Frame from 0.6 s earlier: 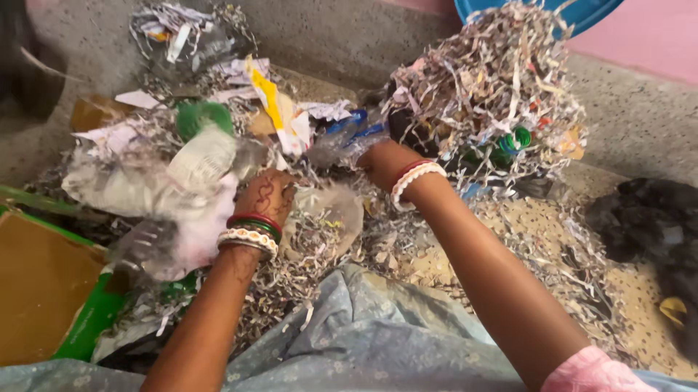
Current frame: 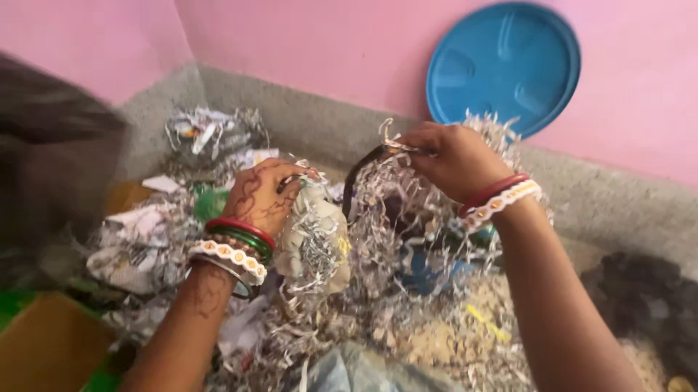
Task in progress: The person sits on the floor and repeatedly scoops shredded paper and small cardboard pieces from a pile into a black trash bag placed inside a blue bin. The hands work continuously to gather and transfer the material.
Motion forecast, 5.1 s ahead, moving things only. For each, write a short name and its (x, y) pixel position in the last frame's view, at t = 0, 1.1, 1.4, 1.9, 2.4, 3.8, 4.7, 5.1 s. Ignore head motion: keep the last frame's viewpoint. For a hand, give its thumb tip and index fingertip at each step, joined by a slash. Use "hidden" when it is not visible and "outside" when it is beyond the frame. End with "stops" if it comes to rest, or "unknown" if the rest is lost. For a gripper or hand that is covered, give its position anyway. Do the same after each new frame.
bunch of shredded paper: (349, 223) (489, 161) (463, 167) (449, 171) (457, 160) (508, 116) stops
black trash bag: (409, 218) (409, 218) (409, 218) (409, 218) (423, 221) (440, 198) (452, 176) (442, 180)
left hand: (296, 183)/(304, 172) (465, 140)/(467, 133) (440, 167)/(440, 157) (419, 182)/(424, 161) (373, 204)/(382, 211) (475, 144)/(463, 143) (475, 146)/(464, 173) (476, 143)/(464, 174)
right hand: (414, 160)/(400, 144) (514, 140)/(505, 132) (457, 179)/(463, 153) (458, 177)/(462, 150) (458, 148)/(463, 137) (503, 176)/(482, 180) (517, 169)/(514, 172) (527, 172)/(521, 183)

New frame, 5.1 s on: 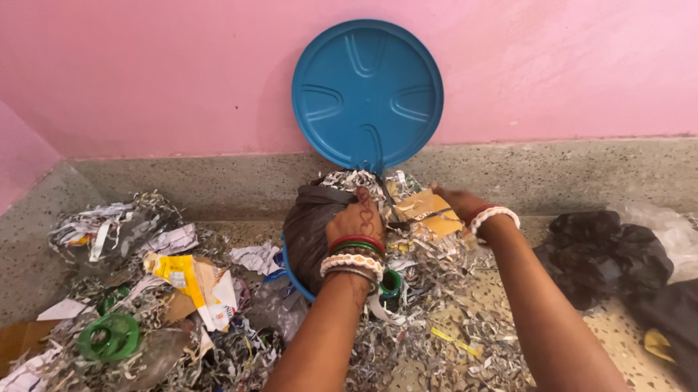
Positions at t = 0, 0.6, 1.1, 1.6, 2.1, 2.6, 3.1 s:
bunch of shredded paper: (358, 185) (358, 185) (358, 185) (358, 185) (358, 185) (318, 182) (316, 165)
black trash bag: (347, 237) (347, 240) (345, 237) (343, 235) (359, 235) (338, 216) (329, 174)
left hand: (364, 192)/(367, 224) (367, 199)/(367, 222) (360, 217)/(356, 210) (359, 211)/(354, 206) (340, 198)/(334, 192) (226, 178)/(227, 175) (167, 73)/(171, 77)
right hand: (436, 195)/(437, 205) (426, 165)/(422, 172) (428, 200)/(427, 202) (420, 177)/(417, 179) (413, 171)/(413, 167) (422, 98)/(419, 101) outside

